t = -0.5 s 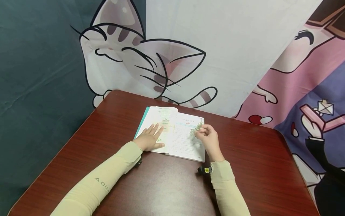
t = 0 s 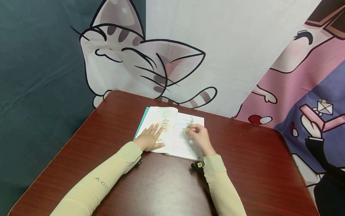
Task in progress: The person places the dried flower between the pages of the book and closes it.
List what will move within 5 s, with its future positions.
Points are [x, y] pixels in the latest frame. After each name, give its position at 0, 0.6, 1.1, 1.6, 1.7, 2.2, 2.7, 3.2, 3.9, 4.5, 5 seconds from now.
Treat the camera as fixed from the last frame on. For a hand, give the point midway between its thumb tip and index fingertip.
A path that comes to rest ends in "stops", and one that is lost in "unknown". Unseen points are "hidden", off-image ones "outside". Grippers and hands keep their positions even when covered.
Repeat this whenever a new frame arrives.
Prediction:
green dried flower sprig: [188, 127] [180, 130] [177, 130] [177, 130] [177, 130] [178, 130] [180, 129] [180, 129] [180, 129] hidden hidden
illustrated paperback book: [171, 133] [171, 133] [171, 133] [171, 133] [171, 133] [171, 133] [171, 133] [172, 132] [172, 130] [177, 128] [186, 132]
right hand: [187, 130] [179, 132] [178, 132] [179, 131] [179, 131] [179, 133] [166, 143] [167, 142] [169, 141] [176, 129] [188, 123]

